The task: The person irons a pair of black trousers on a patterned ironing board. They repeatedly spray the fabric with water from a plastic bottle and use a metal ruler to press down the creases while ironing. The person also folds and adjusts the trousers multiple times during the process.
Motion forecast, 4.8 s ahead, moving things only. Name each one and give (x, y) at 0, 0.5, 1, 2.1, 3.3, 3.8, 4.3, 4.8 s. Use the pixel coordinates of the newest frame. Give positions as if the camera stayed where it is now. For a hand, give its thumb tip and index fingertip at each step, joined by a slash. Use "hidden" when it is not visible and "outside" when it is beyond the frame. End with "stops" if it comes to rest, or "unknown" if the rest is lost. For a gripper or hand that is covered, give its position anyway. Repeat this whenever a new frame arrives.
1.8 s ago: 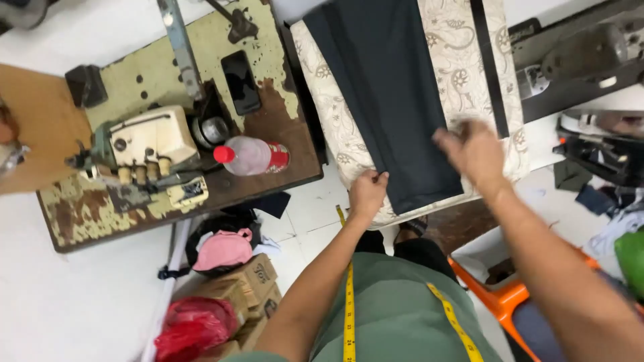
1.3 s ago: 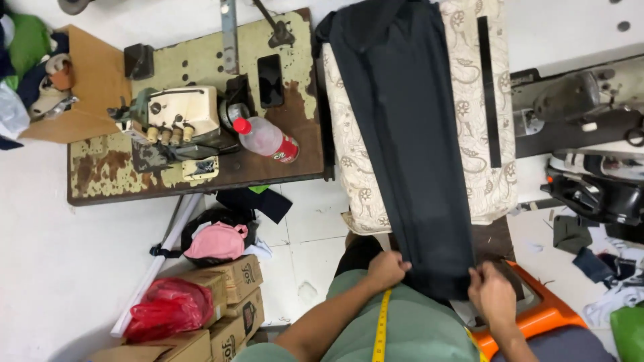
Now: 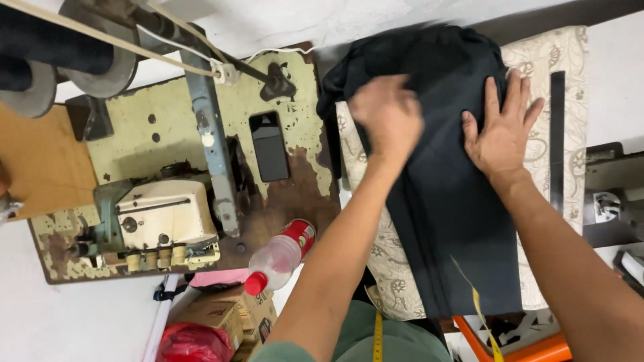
black trousers: (448, 171) (442, 169) (433, 174) stops
plastic bottle with red cap and label: (282, 255) (282, 255) (282, 255) (471, 297) (493, 333) (519, 326) (514, 344) (370, 336)
left hand: (405, 94)/(407, 79) (385, 133)/(368, 107) (397, 116)/(379, 100) (458, 303)/(448, 272) outside/(469, 293) (477, 335)/(452, 301) (474, 338)/(449, 303) (391, 353)/(351, 324)
right hand: (466, 112)/(490, 78) (506, 105)/(515, 110) outside/(530, 357) (452, 326)/(481, 277) outside/(519, 327) (495, 336)/(509, 308) (492, 356)/(509, 322) outside

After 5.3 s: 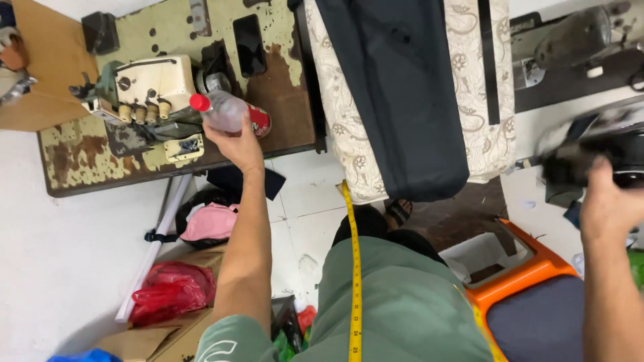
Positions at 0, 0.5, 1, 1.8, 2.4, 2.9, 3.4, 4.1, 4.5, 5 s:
black trousers: (402, 80) (402, 80) (404, 87) (408, 82) (401, 69) (407, 66) (411, 86) (409, 75) (420, 73) (419, 62)
chrome iron with black handle: (596, 156) (413, 172) (391, 125) (387, 113) (379, 89) (358, 34) (366, 44) (380, 73) (365, 31) (369, 40)
left hand: (244, 113)/(205, 118) (327, 117)/(325, 107) outside outside outside outside (333, 10)/outside outside outside outside
right hand: (600, 157)/(613, 157) (402, 172)/(420, 151) (377, 114)/(397, 95) (372, 99)/(392, 82) (361, 69)/(383, 54) (331, 10)/outside outside (359, 57)/(378, 43) (341, 6)/outside (347, 17)/(367, 6)

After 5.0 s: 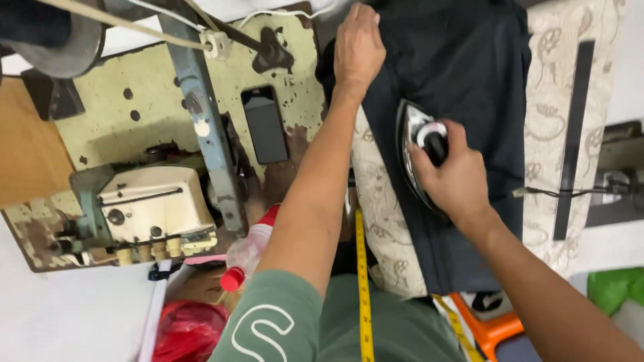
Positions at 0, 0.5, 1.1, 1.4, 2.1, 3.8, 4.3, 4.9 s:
black trousers: (463, 116) (454, 135) (463, 118) (463, 123) (443, 144) (452, 122) (461, 124) (453, 132)
chrome iron with black handle: (430, 151) (444, 230) (423, 141) (440, 168) (467, 144) (456, 180) (417, 123) (437, 196)
left hand: (375, 17)/(375, 20) (371, 26)/(375, 6) (376, 18)/(376, 12) (376, 20)/(375, 25) (372, 18)/(372, 24) (370, 16)/(371, 20) (373, 24)/(371, 31) (369, 17)/outside
right hand: (413, 148)/(439, 127) (432, 239)/(457, 216) (409, 136)/(433, 116) (424, 168)/(449, 150) (449, 138)/(476, 117) (437, 175)/(466, 156) (404, 118)/(432, 104) (423, 199)/(451, 180)

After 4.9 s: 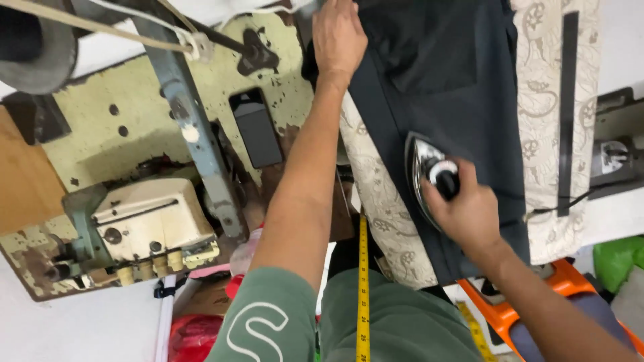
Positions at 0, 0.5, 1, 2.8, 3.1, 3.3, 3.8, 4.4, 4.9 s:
black trousers: (448, 116) (458, 100) (458, 104) (438, 137) stops
chrome iron with black handle: (439, 181) (417, 117) (416, 116) outside stops
metal ruler: (567, 114) (567, 114) (567, 114) (422, 180) (425, 175) (426, 174) (427, 176) (434, 180) (441, 161)
left hand: (352, 8)/outside (352, 3)/(354, 11) (355, 3)/(354, 11) (429, 197)/(433, 204) (431, 199)/(425, 192) (433, 198)/(426, 193) (420, 209)/(422, 216) (401, 126)/(395, 108) (457, 85)/(436, 54)
right hand: (426, 186)/(452, 164) (399, 110)/(427, 93) (398, 108)/(426, 91) unknown

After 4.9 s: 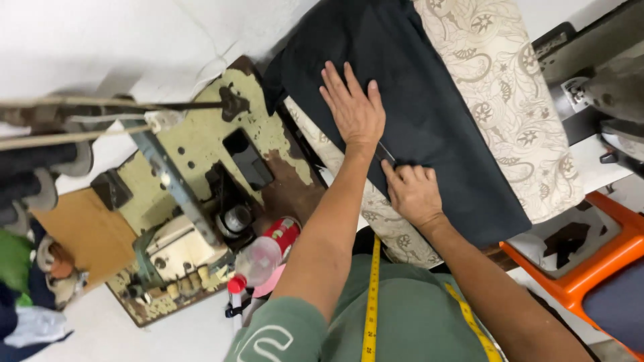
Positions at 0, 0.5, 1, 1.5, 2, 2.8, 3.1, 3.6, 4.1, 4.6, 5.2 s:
black trousers: (408, 121) (408, 121) (408, 121) (408, 121) (408, 121) (392, 142) (402, 150) (406, 157) (393, 143) (415, 141) (425, 179)
metal ruler: (383, 149) (387, 145) (384, 151) (456, 255) (526, 141) (534, 86) stops
left hand: (371, 82)/(346, 63) (384, 75)/(354, 55) (382, 79)/(358, 60) (463, 212)/(439, 187) (424, 156)/(418, 150) (274, 65)/(260, 48) (366, 57)/(356, 65) outside (278, 58)/(277, 57) (451, 271)/(430, 238) (447, 280)/(446, 271)
right hand: (390, 177)/(382, 162) (392, 176)/(386, 153) (388, 181)/(386, 159) (472, 302)/(466, 274) (539, 229)/(557, 207) (470, 279)/(472, 273) (486, 314)/(490, 308) (536, 283)/(544, 271) (476, 281)/(482, 264) (467, 260)/(458, 242) (476, 263)/(476, 261)

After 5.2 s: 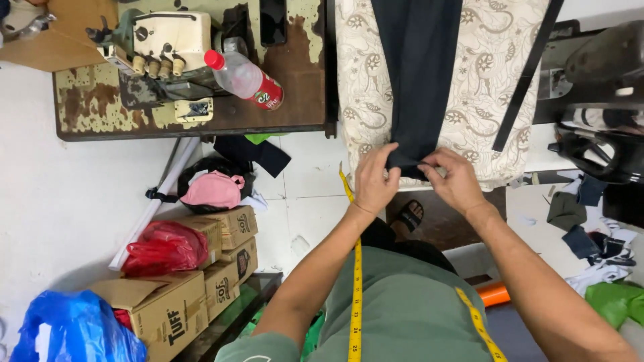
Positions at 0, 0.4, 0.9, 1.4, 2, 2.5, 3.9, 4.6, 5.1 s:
black trousers: (421, 65) (400, 86) (400, 38) outside (405, 5) outside (403, 21) (408, 36) (398, 58)
left hand: (392, 164)/(397, 143) (382, 232)/(383, 223) outside outside outside outside outside (371, 57)/(359, 75) (357, 147)/(350, 152)
right hand: (420, 167)/(421, 164) (418, 239)/(416, 230) (446, 48)/(440, 63) outside outside outside outside (435, 74)/(441, 87) (420, 189)/(429, 201)

